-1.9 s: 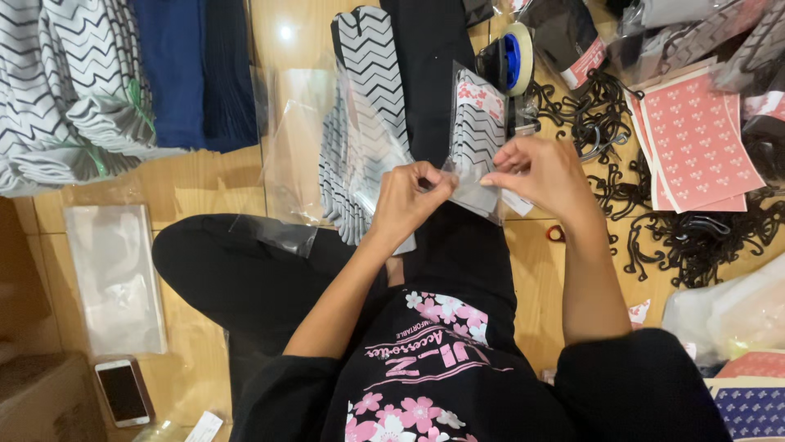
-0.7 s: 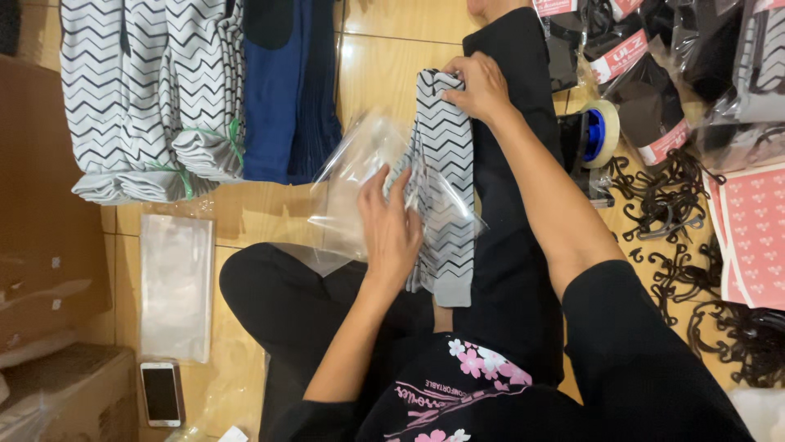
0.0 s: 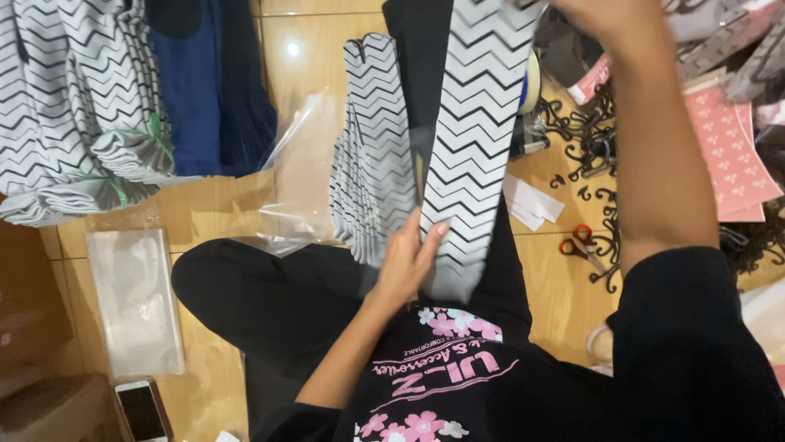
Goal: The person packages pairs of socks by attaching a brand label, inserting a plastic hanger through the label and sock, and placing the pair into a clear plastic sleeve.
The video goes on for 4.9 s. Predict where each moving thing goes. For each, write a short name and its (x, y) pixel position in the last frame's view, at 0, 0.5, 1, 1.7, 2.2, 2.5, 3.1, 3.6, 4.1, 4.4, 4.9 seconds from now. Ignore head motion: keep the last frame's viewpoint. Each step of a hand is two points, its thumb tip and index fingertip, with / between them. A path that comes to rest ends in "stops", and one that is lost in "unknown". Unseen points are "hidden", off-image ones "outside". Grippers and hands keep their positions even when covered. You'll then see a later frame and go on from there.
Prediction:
grey zigzag sock pair: (476, 141) (487, 202) (484, 223) (498, 228) (490, 237) (482, 240) (493, 249) (493, 242) stops
clear plastic sleeve: (387, 198) (432, 223) stops
black plastic sock hanger: hidden hidden hidden (509, 164) (465, 171) (471, 167) (493, 188) (481, 161) stops
pink floral ULZ paper label: (534, 200) (534, 200) (534, 200) (534, 200) (534, 200) (519, 193) (490, 172) (482, 195) (483, 212) (481, 209) (487, 203)
left hand: (453, 226)/(441, 217) (456, 144)/(482, 161) (477, 166)/(475, 183) (491, 190)/(482, 195) (466, 245)/(440, 188) (462, 222)/(452, 189) (472, 203)/(470, 182) (436, 193)/(434, 175) (472, 198)/(471, 195) (475, 190)/(468, 191) (469, 195)/(466, 194)

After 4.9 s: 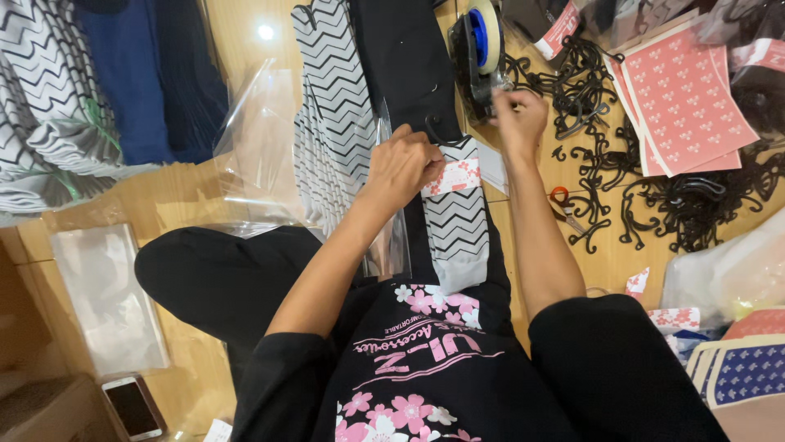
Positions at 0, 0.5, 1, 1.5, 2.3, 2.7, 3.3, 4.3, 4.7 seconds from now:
grey zigzag sock pair: (456, 215) (456, 215) (456, 215) (485, 191) (462, 230) (463, 215) (467, 218) (458, 188) (453, 189)
clear plastic sleeve: (385, 196) (385, 196) (379, 202) (362, 216) (340, 146) (313, 137) (352, 137) (365, 131) (365, 83)
black plastic sock hanger: (442, 133) (442, 133) (442, 133) (436, 139) (421, 155) (419, 143) (423, 148) hidden hidden
pink floral ULZ paper label: (454, 177) (446, 181) (454, 177) (481, 156) (461, 221) (456, 202) (463, 203) (453, 167) (449, 177)
left hand: (436, 170)/(433, 169) (441, 167)/(438, 164) (438, 173)/(422, 151) (343, 183)/(341, 190) (347, 142)/(323, 119) (381, 162)/(334, 101) (349, 135)/(317, 115) (412, 152)/(306, 98) (430, 183)/(361, 94)
right hand: (497, 100)/(503, 100) (460, 180)/(464, 177) (492, 179)/(496, 167) (482, 171)/(500, 143) (490, 220)/(488, 164) (486, 195)/(490, 130) (491, 193)/(492, 128) (482, 165)/(501, 107) (470, 173)/(480, 105)

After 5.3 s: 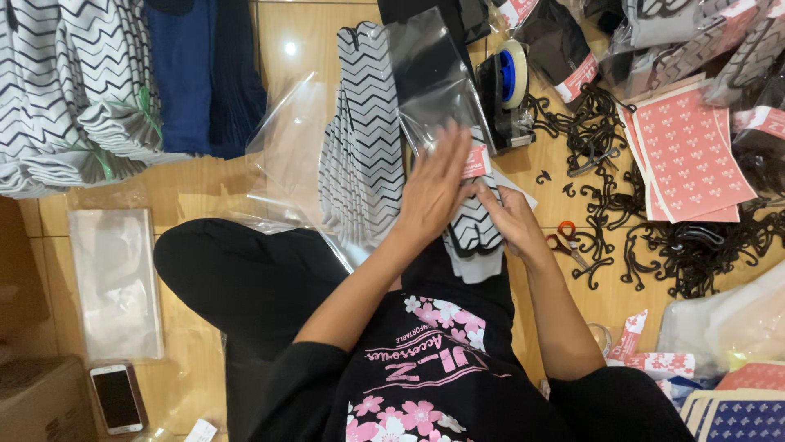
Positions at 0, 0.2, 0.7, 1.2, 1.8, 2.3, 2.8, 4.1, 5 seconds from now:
grey zigzag sock pair: (472, 206) (467, 203) (458, 154) (454, 143) (487, 221) (495, 231) (487, 130) (466, 133) (466, 159)
clear plastic sleeve: (435, 98) (446, 105) (443, 111) (452, 134) (484, 208) (494, 224) (477, 132) (466, 133) (466, 162)
black plastic sock hanger: hidden hidden hidden hidden (489, 142) (484, 174) (369, 133) hidden hidden
pink floral ULZ paper label: (473, 163) (454, 158) (444, 123) (432, 112) (487, 202) (496, 223) (439, 134) (470, 89) (481, 117)
left hand: (482, 179)/(457, 130) (461, 173)/(476, 154) (470, 192)/(463, 185) (482, 217)/(484, 203) (504, 261)/(506, 253) (472, 187)/(467, 164) (353, 127)/(363, 127) (434, 172)/(420, 190) (443, 188)/(428, 199)
right hand: (480, 183)/(479, 206) (468, 220)/(480, 227) (479, 202)/(533, 157) (529, 173)/(517, 165) (488, 147)/(491, 138) (487, 175)/(504, 167) (558, 153)/(560, 129) (508, 138)/(522, 130) (478, 193)/(490, 170)

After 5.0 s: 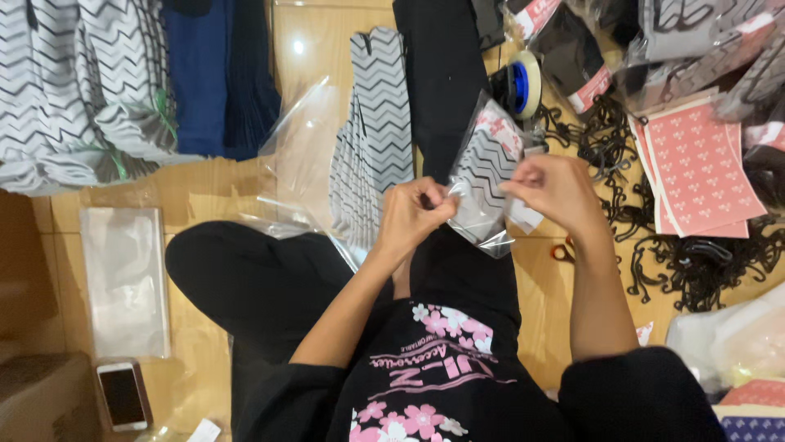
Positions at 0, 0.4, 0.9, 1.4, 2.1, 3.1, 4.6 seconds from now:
grey zigzag sock pair: (485, 172) (610, 70) outside outside hidden hidden hidden
clear plastic sleeve: (485, 174) (610, 69) outside outside hidden hidden hidden
pink floral ULZ paper label: (500, 130) (529, 86) outside hidden hidden hidden hidden
grey zigzag sock pair: (383, 123) (383, 123) (385, 122) (437, 176) (456, 198) (459, 203) (469, 211)
black plastic sock hanger: hidden hidden hidden hidden hidden (636, 124) (481, 146)
left hand: (458, 198)/(442, 208) (416, 163)/(408, 121) (421, 190)/(426, 165) (429, 149)/(439, 146) (456, 166)/(451, 155) (451, 179)/(442, 164) (480, 169)/(472, 177)
right hand: (493, 203)/(505, 182) (647, 103)/(650, 102) (386, 46)/(374, 15) (424, 206)/(468, 107) (473, 228)/(477, 217) (624, 133)/(664, 117) (489, 159)/(479, 121)

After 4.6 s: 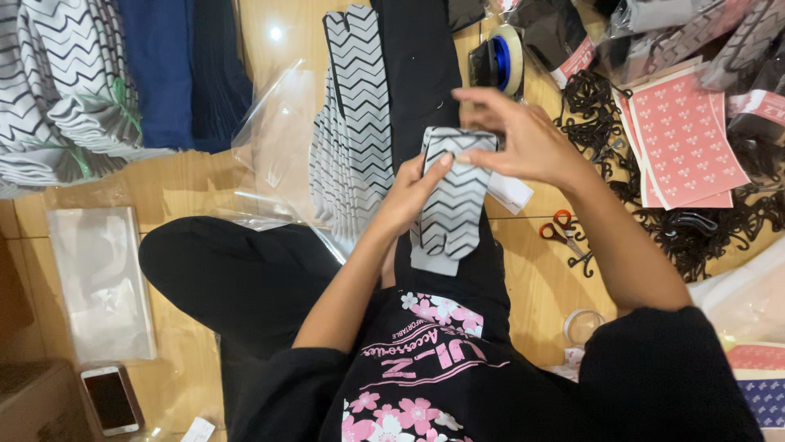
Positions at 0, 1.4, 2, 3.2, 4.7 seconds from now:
grey zigzag sock pair: (451, 199) (459, 233) (461, 220) stops
black plastic sock hanger: (460, 130) (458, 169) (452, 137) stops
pink floral ULZ paper label: (509, 190) (544, 126) (450, 169) (459, 182) (458, 187)
left hand: (461, 155)/(454, 163) (437, 187)/(434, 165) (398, 182)/(385, 164) (415, 179)/(406, 150) (444, 176)/(440, 173)
right hand: (470, 144)/(457, 105) (558, 131)/(572, 119) (499, 162)/(492, 154) (497, 174)/(492, 166) (507, 149)/(509, 153)

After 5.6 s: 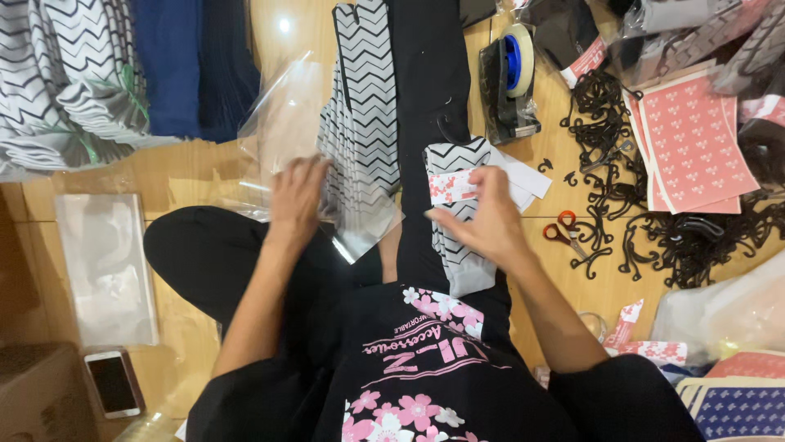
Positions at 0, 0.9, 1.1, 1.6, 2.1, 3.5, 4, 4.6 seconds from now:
grey zigzag sock pair: (460, 215) (485, 145) (481, 142) (479, 229) (475, 211) (445, 179) (406, 134) (502, 239)
black plastic sock hanger: (449, 131) (502, 40) (490, 44) hidden hidden hidden hidden (482, 180)
pink floral ULZ paper label: (454, 187) (484, 127) (480, 120) (484, 231) (475, 201) (430, 143) (384, 110) (503, 234)
clear plastic sleeve: (350, 209) (440, 179) (425, 161) (380, 124) (415, 127) (417, 78) (402, 124) (494, 226)
left hand: (318, 192)/(340, 160) (374, 222)/(382, 183) (410, 237)/(402, 218) (383, 139)/(367, 114) (430, 181)/(386, 108) (440, 155)/(434, 144) (485, 197)/(469, 182) (477, 215)/(443, 130)
right hand: (439, 211)/(476, 177) (470, 145)/(501, 101) (481, 140)/(511, 94) (497, 228)/(521, 146) (484, 202)/(512, 131) (452, 186)/(465, 191) (469, 203)/(480, 139) (494, 173)/(504, 163)

